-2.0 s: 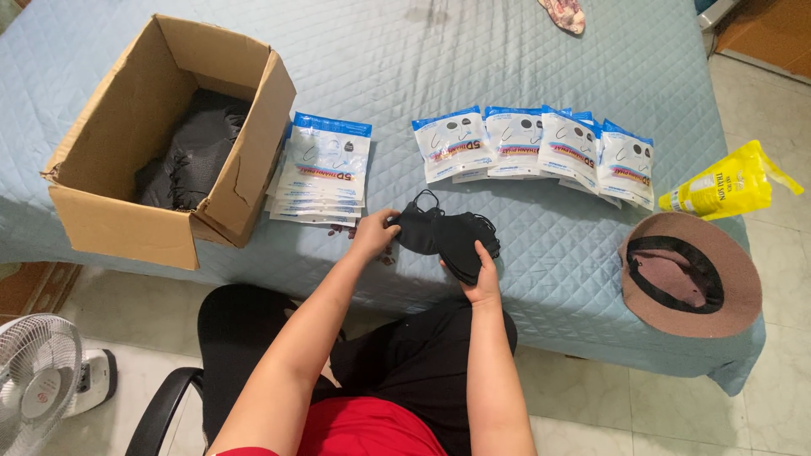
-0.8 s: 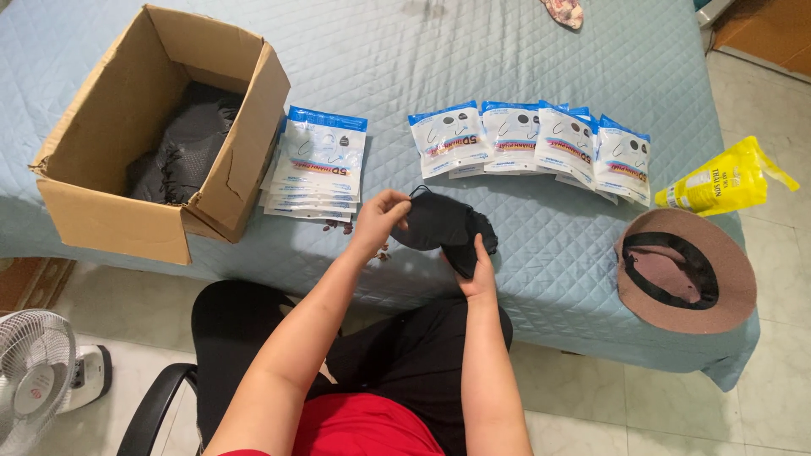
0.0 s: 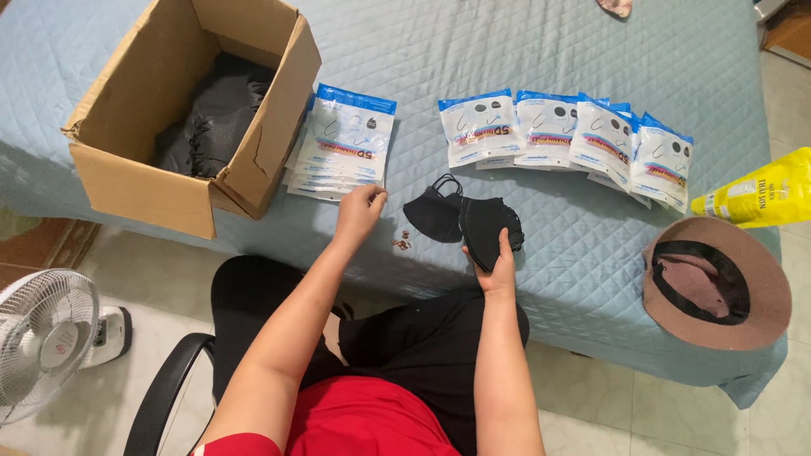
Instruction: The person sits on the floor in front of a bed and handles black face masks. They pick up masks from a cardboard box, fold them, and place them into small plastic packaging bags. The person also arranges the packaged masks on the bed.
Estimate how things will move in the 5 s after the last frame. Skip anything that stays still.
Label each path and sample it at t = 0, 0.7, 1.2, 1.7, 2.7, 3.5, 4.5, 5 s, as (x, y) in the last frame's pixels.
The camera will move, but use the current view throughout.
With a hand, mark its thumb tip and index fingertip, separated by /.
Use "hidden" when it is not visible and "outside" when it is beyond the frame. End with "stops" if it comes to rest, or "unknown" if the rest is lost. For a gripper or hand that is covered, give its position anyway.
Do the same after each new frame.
stack of black face masks: (489, 229) (488, 232) (487, 232) (489, 234) (475, 237) (476, 239) (482, 240) (483, 239)
left hand: (385, 195)/(387, 192) (371, 225)/(369, 221) (401, 224)/(399, 221) outside (448, 235)/(442, 211) (436, 225)/(437, 212) (429, 212)/(429, 210) (434, 219)/(426, 220)
right hand: (504, 222)/(486, 225) (501, 225)/(484, 227) (499, 227)/(484, 228) (501, 231)/(485, 226) (480, 232)/(471, 234) (479, 231)/(467, 237) (482, 233)/(470, 235) (480, 235)/(476, 230)

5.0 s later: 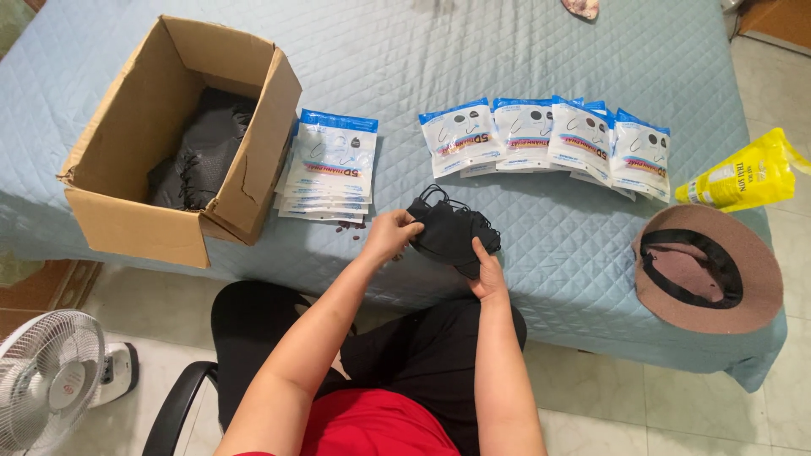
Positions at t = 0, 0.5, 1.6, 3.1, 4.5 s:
stack of black face masks: (473, 243) (499, 233) (478, 234) (476, 241) (469, 241)
black face mask: (442, 231) (437, 203) (429, 220) (428, 226) (429, 207)
left hand: (422, 228)/(415, 229) (411, 204)/(412, 197) (415, 228)/(409, 200) (409, 224)/(409, 211) (434, 230)/(432, 225)
right hand: (469, 240)/(465, 235) (505, 234)/(500, 234) (478, 233)/(475, 231) (488, 235)/(476, 238) (467, 240)/(465, 237)

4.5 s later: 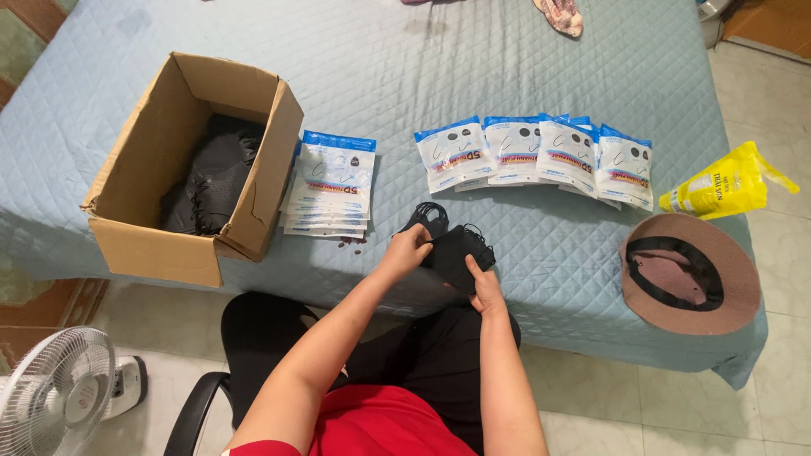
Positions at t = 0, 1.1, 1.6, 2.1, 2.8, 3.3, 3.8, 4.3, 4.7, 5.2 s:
stack of black face masks: (464, 256) (478, 253) (472, 253) (466, 255) (471, 257) (485, 250) (472, 254) (468, 253) stops
black face mask: (450, 253) (426, 239) (426, 239) (428, 225) (428, 225) hidden hidden hidden hidden hidden
black face mask: hidden hidden hidden hidden (453, 248) (425, 234) (426, 239) (424, 238) (430, 230) (430, 230)
left hand: (430, 246)/(429, 241) (403, 237)/(407, 229) (404, 234)/(409, 225) (443, 241)/(437, 226) (431, 239)/(429, 233) (402, 233)/(403, 224) (404, 235)/(408, 226) (406, 235)/(407, 224) (418, 230)/(417, 220) (437, 246)/(433, 232)
right hand: (462, 256)/(460, 251) (490, 244)/(476, 248) (487, 246)/(474, 247) (475, 247)/(461, 253) (472, 248)/(462, 253) (498, 244)/(480, 247) (489, 245)/(473, 248) (483, 247)/(466, 250) (475, 246)/(460, 255) (467, 245)/(458, 258)

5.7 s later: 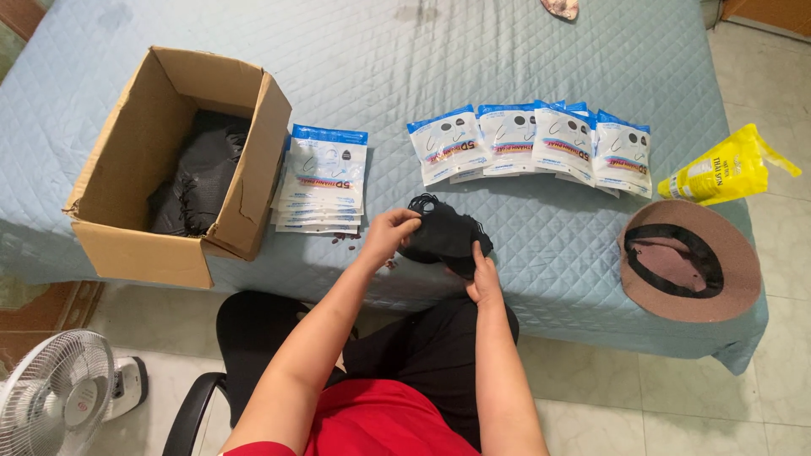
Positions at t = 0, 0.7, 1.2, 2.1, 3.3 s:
black face mask: (441, 233) (419, 230) stops
left hand: (418, 223)/(420, 218) (399, 230)/(400, 222) (401, 233)/(392, 226) (422, 233)/(419, 212) (418, 224)/(421, 219)
right hand: (472, 238)/(458, 247) (489, 240)/(476, 241) (484, 241)/(472, 241) (473, 241)/(461, 242) (472, 241)/(462, 243)

